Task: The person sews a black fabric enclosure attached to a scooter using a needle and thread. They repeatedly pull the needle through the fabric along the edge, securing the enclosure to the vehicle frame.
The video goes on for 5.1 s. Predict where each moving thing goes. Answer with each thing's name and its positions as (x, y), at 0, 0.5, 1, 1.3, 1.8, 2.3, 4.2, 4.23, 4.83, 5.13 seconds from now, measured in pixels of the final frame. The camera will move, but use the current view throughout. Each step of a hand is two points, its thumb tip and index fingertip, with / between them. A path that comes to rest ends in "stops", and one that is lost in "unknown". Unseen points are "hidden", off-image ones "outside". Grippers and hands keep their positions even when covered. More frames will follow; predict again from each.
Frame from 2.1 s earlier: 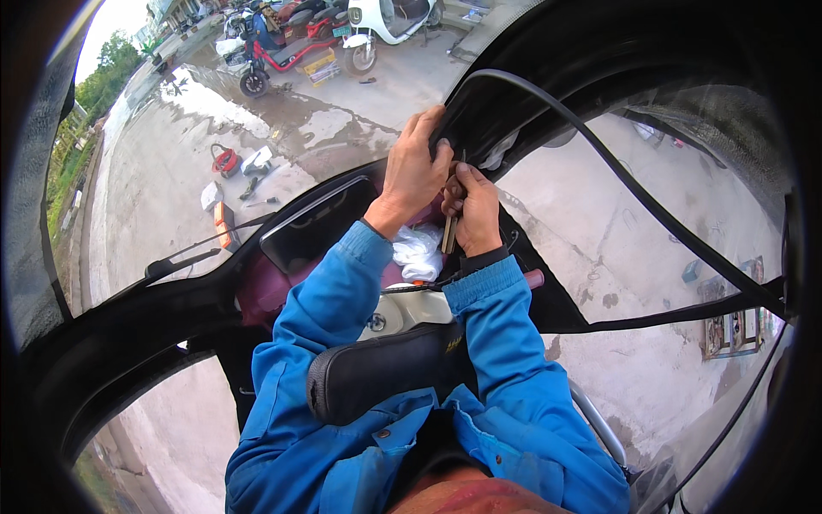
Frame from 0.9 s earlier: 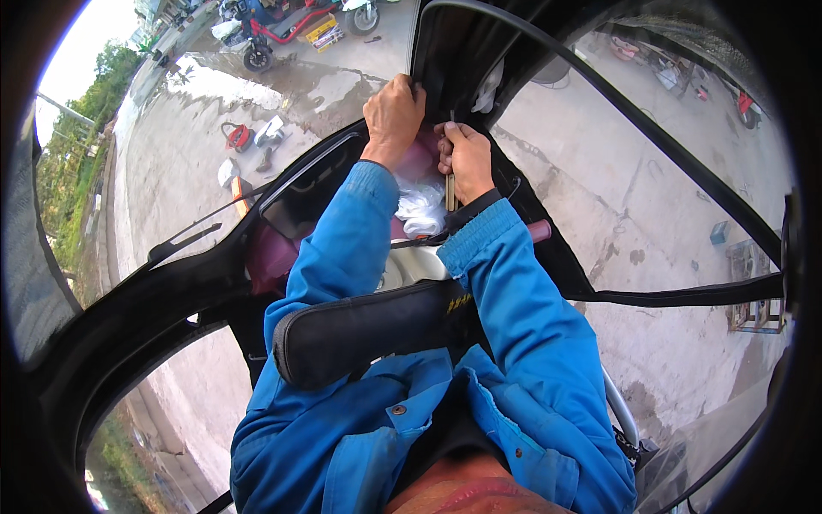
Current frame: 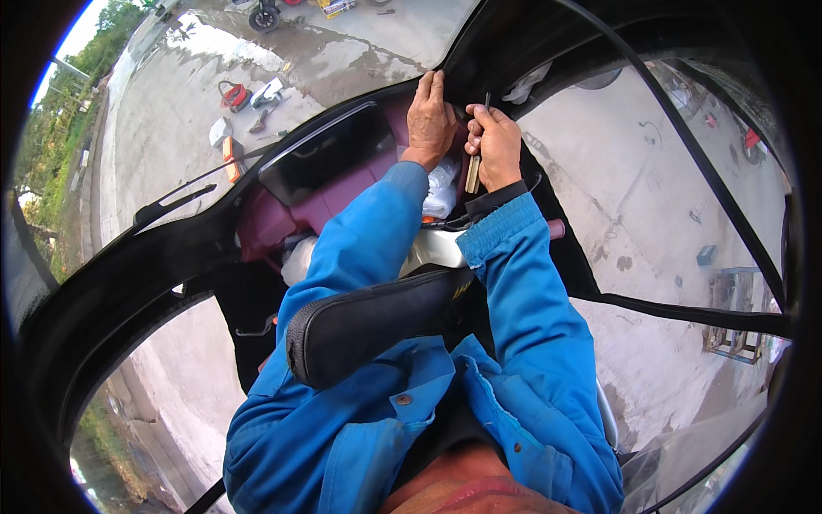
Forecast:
slim brass-coloured metal hand tool: (477, 157) (475, 158) (469, 155) (466, 155) (465, 155) (464, 155) (442, 115) (442, 114) (433, 123) (429, 127)
long black rubber sealing strip: (655, 87) (636, 96) (627, 128) (641, 116) (642, 121) (641, 127) (624, 105) (623, 104) (607, 114) (617, 108)
left hand: (444, 103)/(439, 73) (469, 76)/(458, 40) (463, 34)/(456, 32) (465, 37)/(454, 32) (459, 34)/(452, 29) (462, 33)/(453, 29) (455, 48)/(452, 37) stops
right hand: (477, 107)/(467, 111) (482, 111)/(467, 112) (474, 110)/(461, 113) (471, 110)/(458, 114) (471, 110)/(457, 115) (469, 110)/(456, 115) (460, 50)/(438, 43) (460, 49)/(439, 42) (458, 45)/(440, 34) (455, 50)/(435, 41)

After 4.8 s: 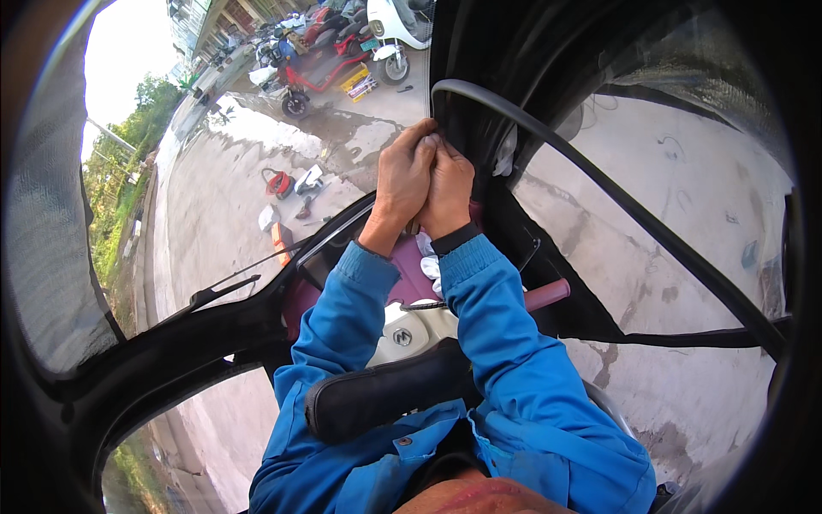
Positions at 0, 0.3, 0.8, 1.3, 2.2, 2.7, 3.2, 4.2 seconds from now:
slim brass-coloured metal hand tool: (429, 212) (426, 217) (432, 222) (430, 213) (413, 222) (431, 214) (431, 204) (437, 205)
long black rubber sealing strip: (584, 161) (592, 151) (590, 147) (592, 152) (595, 175) (607, 155) (605, 157) (614, 135)
right hand: (436, 136)/(420, 129) (435, 141)/(417, 136) (437, 140)/(419, 137) (436, 136)/(417, 136) (434, 132)/(416, 124) (433, 141)/(425, 152) (439, 134)/(430, 139) (438, 136)/(427, 144)

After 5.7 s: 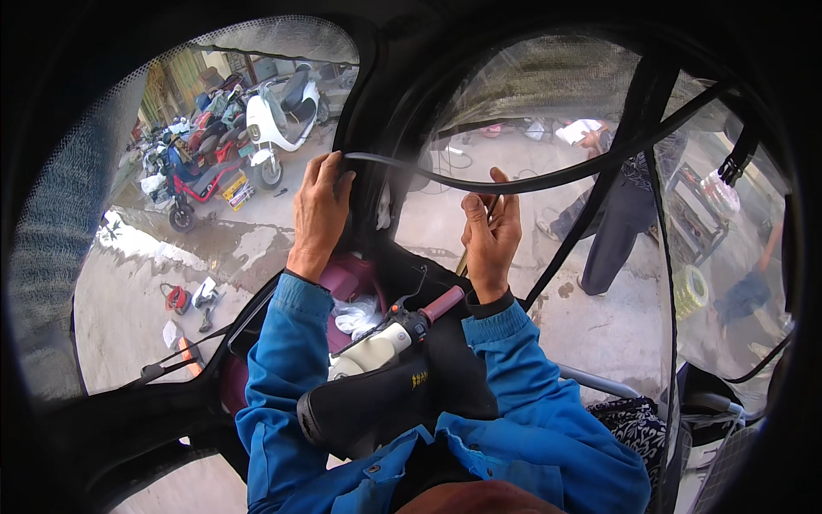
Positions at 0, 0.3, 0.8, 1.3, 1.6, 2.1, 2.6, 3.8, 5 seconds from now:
slim brass-coloured metal hand tool: (478, 234) (493, 189) (461, 158) (452, 164) (446, 168) (452, 178) (424, 202) (415, 277) (404, 272)
long black rubber sealing strip: (533, 184) (528, 151) (509, 100) (499, 77) (501, 74) (512, 91) (524, 127) (404, 155) hidden
left hand: (347, 173)/(338, 155) (346, 159)/(337, 154) (346, 149)/(332, 149) (350, 145)/(334, 151) (355, 135)/(333, 142) (355, 124)/(335, 123) (349, 133)/(333, 124) (363, 235)/(360, 232) (367, 270)/(363, 267)
right hand: (470, 196)/(487, 174) (460, 166)/(468, 143) (427, 129)/(418, 113) (389, 89)/(394, 75) (401, 90)/(402, 84) (412, 89)/(419, 109) (406, 193)/(406, 198) (389, 278)/(394, 275) (380, 273)/(380, 268)

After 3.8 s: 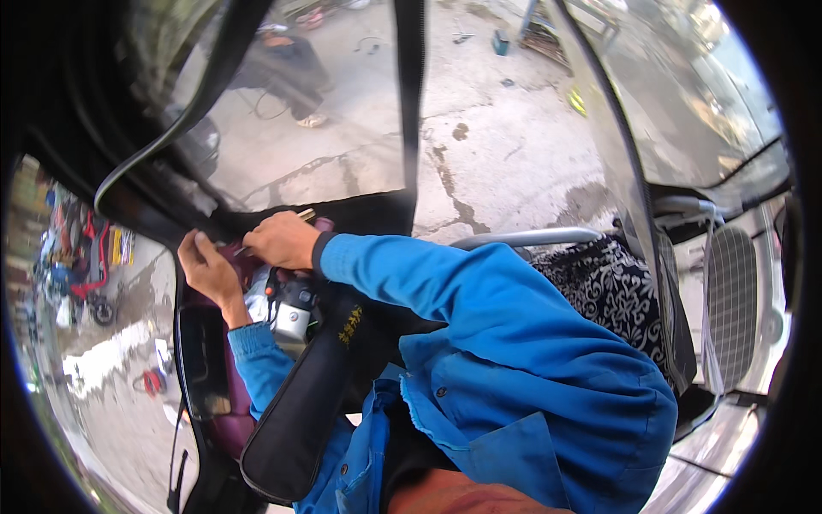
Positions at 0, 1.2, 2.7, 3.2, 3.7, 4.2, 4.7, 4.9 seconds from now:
slim brass-coloured metal hand tool: (276, 233) (260, 240) (410, 301) (412, 294) stops
left hand: (198, 234)/(197, 231) (237, 252)/(232, 251) (243, 265)/(244, 268) (242, 269)/(243, 271) (237, 279)/(244, 277) (279, 286)/(272, 270) (272, 297)/(259, 272) (277, 293)/(268, 276)
right hand: (252, 254)/(256, 246) (235, 262)/(234, 255) (407, 332)/(403, 323) (411, 318)/(410, 315) stops

